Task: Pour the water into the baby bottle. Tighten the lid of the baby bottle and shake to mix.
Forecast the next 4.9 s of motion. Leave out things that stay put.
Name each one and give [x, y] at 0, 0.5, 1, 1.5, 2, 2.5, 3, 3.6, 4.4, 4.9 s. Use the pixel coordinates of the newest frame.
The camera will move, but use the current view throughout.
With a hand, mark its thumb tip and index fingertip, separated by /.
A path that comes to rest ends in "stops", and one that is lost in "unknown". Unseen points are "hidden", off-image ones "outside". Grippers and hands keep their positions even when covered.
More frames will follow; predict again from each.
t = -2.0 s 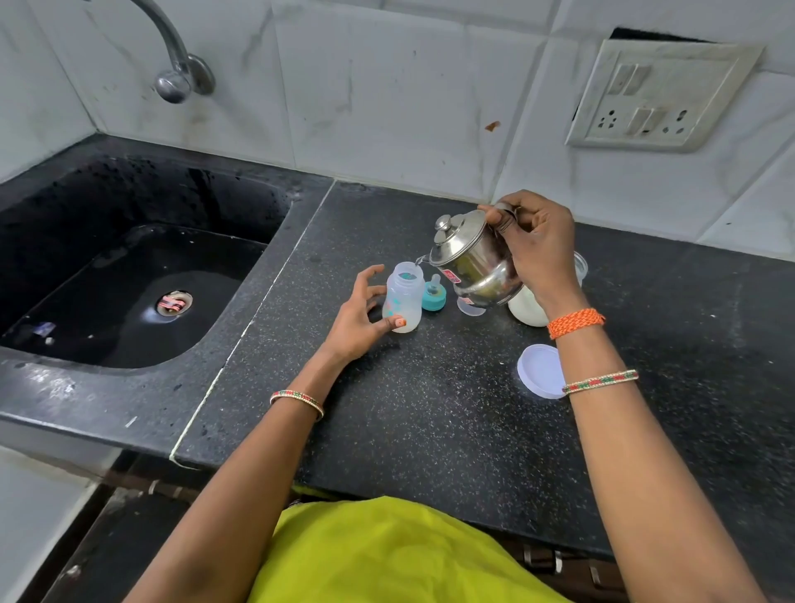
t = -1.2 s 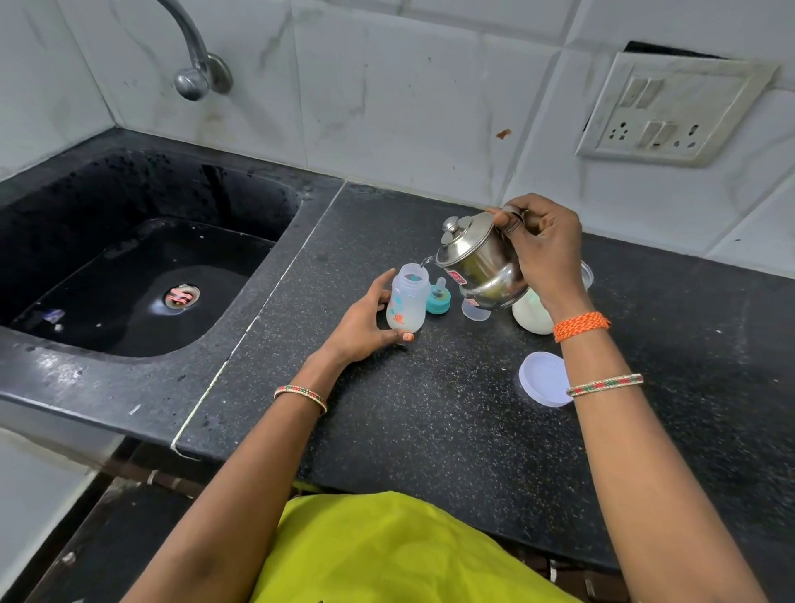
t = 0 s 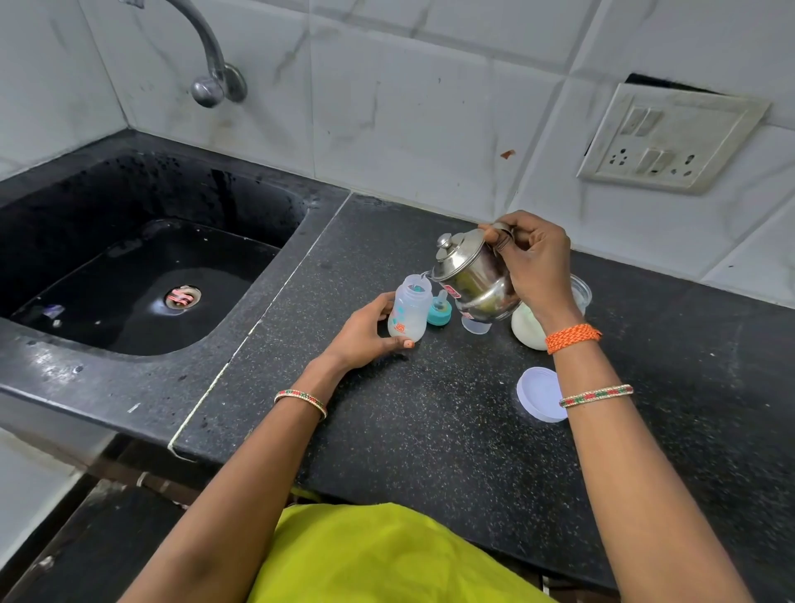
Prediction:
small steel pot with lid: [476, 275] [475, 277] [475, 279] [479, 277] [479, 277] [475, 281] [478, 267] [490, 203] [484, 215] [481, 221]
left hand: [414, 345]/[402, 295] [409, 342]/[402, 302] [408, 340]/[401, 301] [408, 340]/[401, 302] [408, 340]/[399, 301] [409, 341]/[402, 302] [406, 282]/[377, 248] [481, 211]/[480, 189] [466, 227]/[455, 196] [400, 248]/[415, 233]
right hand: [486, 229]/[489, 229] [479, 235]/[480, 232] [479, 239]/[479, 235] [494, 234]/[496, 232] [492, 232]/[494, 231] [493, 238]/[497, 237] [512, 241]/[514, 235] [517, 196]/[517, 187] [520, 194]/[527, 194] [469, 263]/[456, 259]

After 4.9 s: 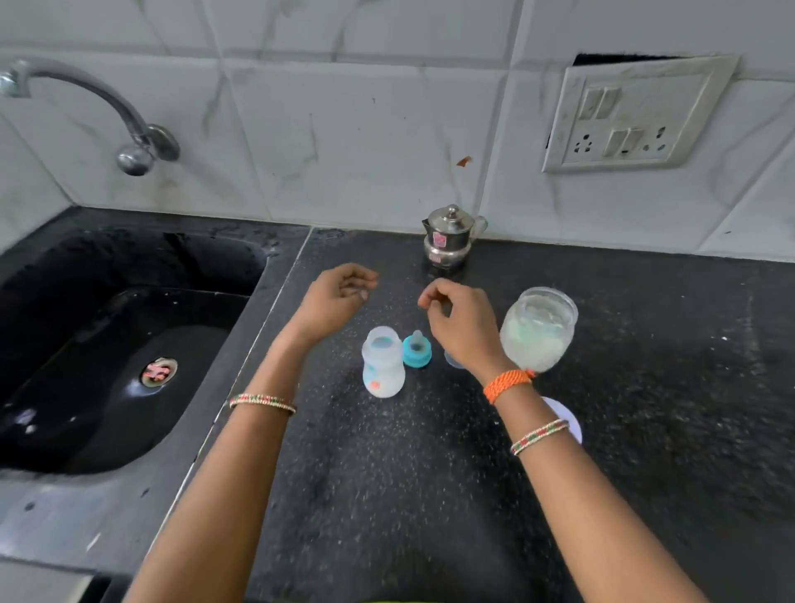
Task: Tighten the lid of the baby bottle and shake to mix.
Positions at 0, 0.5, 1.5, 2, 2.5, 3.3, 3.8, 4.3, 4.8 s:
translucent baby bottle: [383, 364] [383, 368] [381, 373] [379, 371] [382, 370] [382, 374] [388, 378] [386, 400] [398, 365]
teal bottle ring with nipple: [416, 349] [416, 338] [380, 337] [379, 340] [380, 343] [384, 342] [384, 346] [376, 346] [405, 301]
left hand: [360, 298]/[373, 280] [372, 384]/[372, 344] [386, 381]/[371, 346] [384, 382]/[372, 349] [381, 381]/[370, 347] [381, 384]/[377, 349] [380, 389]/[380, 354] [386, 395]/[393, 372] [389, 344]/[423, 330]
right hand: [435, 306]/[419, 305] [422, 329]/[424, 326] [365, 352]/[385, 323] [375, 371]/[401, 312] [369, 373]/[397, 310] [358, 357]/[386, 331] [369, 370]/[390, 341] [359, 364]/[356, 336] [387, 311]/[370, 323]

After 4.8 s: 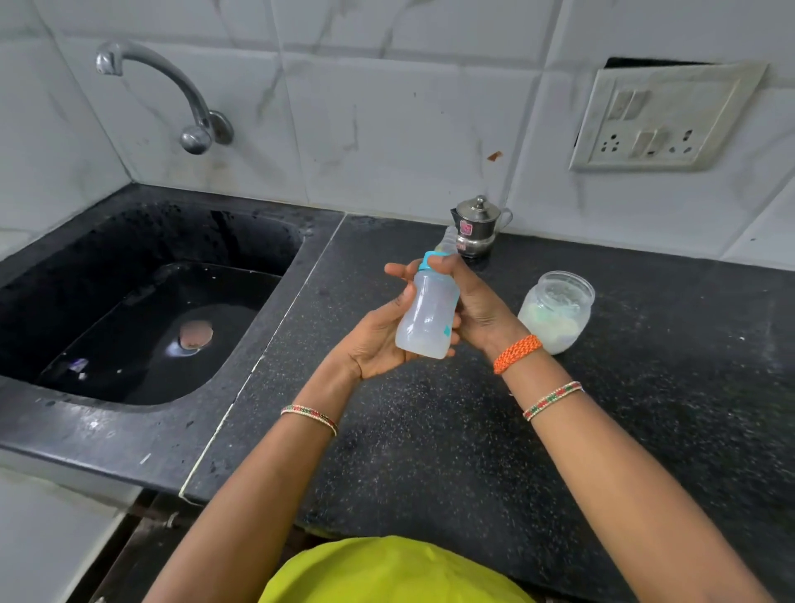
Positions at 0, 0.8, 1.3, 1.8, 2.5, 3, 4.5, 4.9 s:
translucent baby bottle: [429, 316] [406, 322] [410, 335] [405, 335] [407, 336] [418, 327] [459, 239] [431, 252]
teal bottle ring with nipple: [439, 259] [421, 290] [409, 305] [414, 308] [410, 312] [427, 288] [483, 190] [463, 198]
clear dome bottle cap: [480, 323] [480, 323] [430, 268] [410, 290] [408, 290] [432, 273] [494, 166] [475, 178]
left hand: [424, 289]/[452, 290] [423, 325]/[405, 291] [428, 337]/[407, 304] [415, 343]/[405, 307] [414, 337]/[402, 309] [406, 345]/[402, 308] [434, 246]/[451, 237] [412, 270]/[418, 261]
right hand: [423, 262]/[407, 275] [464, 315]/[481, 284] [423, 272]/[442, 253] [401, 302]/[405, 280] [394, 308]/[410, 279] [408, 310]/[439, 256] [449, 229]/[531, 159] [440, 215]/[474, 184]

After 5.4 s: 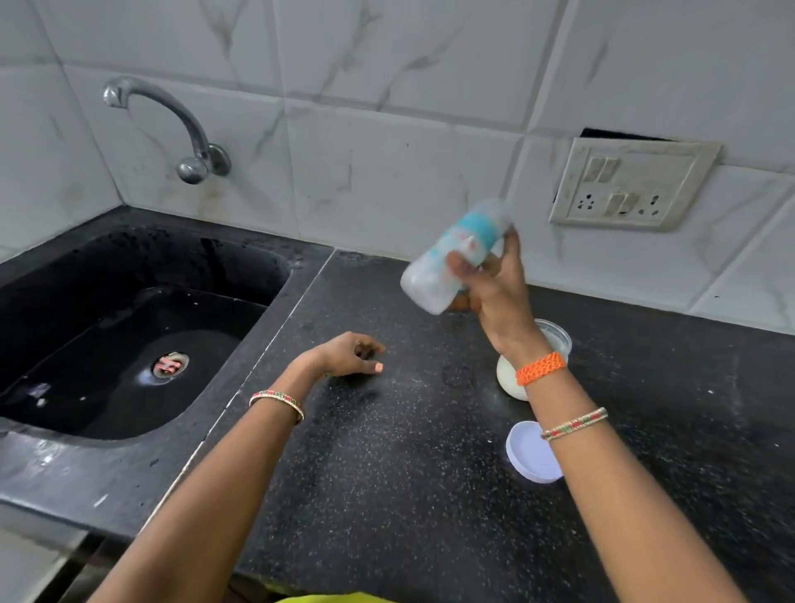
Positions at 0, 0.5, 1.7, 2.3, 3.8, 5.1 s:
translucent baby bottle: [442, 274] [451, 251] [566, 199] [450, 258] [483, 251] [436, 337]
teal bottle ring with nipple: [478, 229] [487, 203] [643, 195] [455, 198] [543, 194] [467, 304]
clear dome bottle cap: [492, 214] [504, 178] [680, 197] [458, 166] [568, 166] [484, 288]
left hand: [381, 368]/[383, 348] [404, 362]/[407, 338] [428, 225]/[430, 212] [431, 235]/[439, 220] [431, 306]/[415, 271] [406, 383]/[404, 363]
right hand: [450, 243]/[501, 215] [450, 235]/[521, 185] [568, 190]/[593, 189] [443, 227]/[459, 185] [526, 184]/[530, 184] [448, 304]/[468, 300]

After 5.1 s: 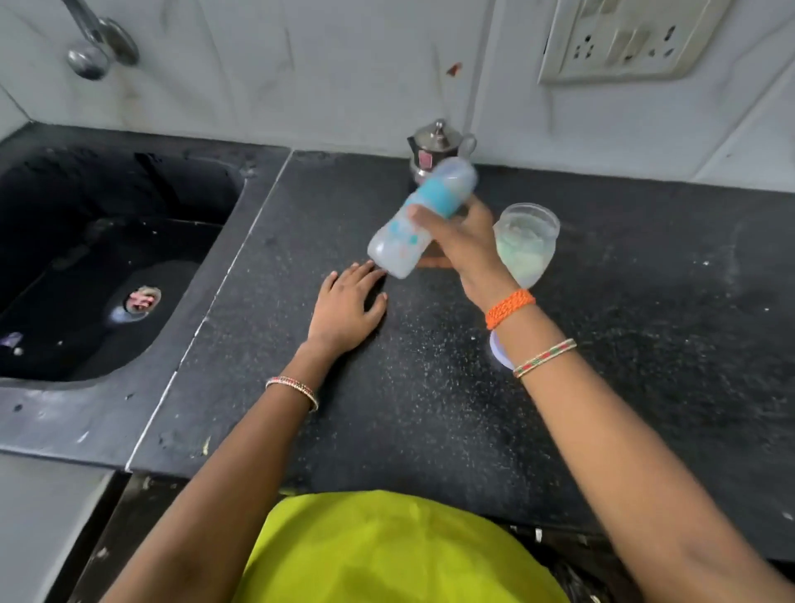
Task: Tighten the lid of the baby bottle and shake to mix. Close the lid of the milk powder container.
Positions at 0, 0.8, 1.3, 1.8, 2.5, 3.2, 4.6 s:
translucent baby bottle: [405, 240] [469, 182] [457, 170] [512, 127] [419, 195] [411, 254] [422, 259]
teal bottle ring with nipple: [437, 196] [522, 152] [500, 115] [576, 128] [442, 138] [410, 218] [424, 227]
clear dome bottle cap: [455, 175] [540, 144] [519, 90] [603, 130] [452, 106] [409, 197] [421, 209]
clear milk powder jar: [524, 246] [524, 246] [524, 246] [524, 246] [524, 246] [524, 246] [546, 240]
lavender round jar lid: [501, 349] [501, 349] [501, 349] [501, 349] [501, 349] [501, 349] [539, 162]
left hand: [383, 294]/[381, 273] [378, 295]/[378, 270] [378, 297]/[379, 273] [379, 296]/[380, 270] [377, 297]/[379, 271] [377, 296]/[379, 270] [542, 266]/[509, 218]
right hand: [414, 199]/[439, 193] [491, 150]/[492, 154] [479, 132]/[478, 120] [527, 114]/[531, 114] [415, 164]/[431, 142] [393, 237]/[412, 207] [506, 194]/[526, 141]

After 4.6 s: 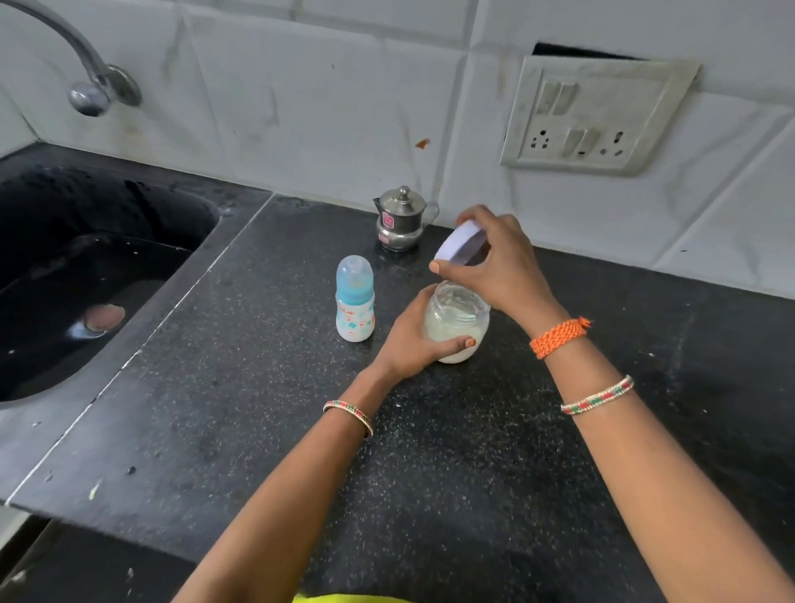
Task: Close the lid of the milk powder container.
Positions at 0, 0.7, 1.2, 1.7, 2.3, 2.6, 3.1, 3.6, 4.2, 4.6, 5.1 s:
clear milk powder jar: [456, 322] [458, 327] [460, 330] [458, 327] [466, 333] [466, 333] [459, 336] [465, 338] [478, 286] [471, 225] [473, 225]
lavender round jar lid: [460, 245] [455, 295] [457, 298] [458, 288] [459, 298] [464, 300] [457, 306] [453, 305] [475, 249] [466, 207] [464, 205]
left hand: [471, 340]/[447, 287] [470, 341]/[443, 291] [469, 341]/[439, 289] [467, 340]/[440, 292] [466, 343]/[442, 294] [467, 342]/[438, 287] [466, 341]/[436, 289] [466, 342]/[444, 293] [464, 298]/[427, 252] [431, 231]/[437, 205] [435, 208]/[442, 190]
right hand: [430, 270]/[455, 222] [423, 298]/[469, 282] [470, 325]/[431, 283] [482, 314]/[426, 290] [425, 299]/[467, 282] [449, 308]/[447, 294] [473, 330]/[426, 295] [440, 320]/[432, 284] [453, 253]/[476, 238] [450, 225]/[464, 190] [447, 209]/[478, 194]

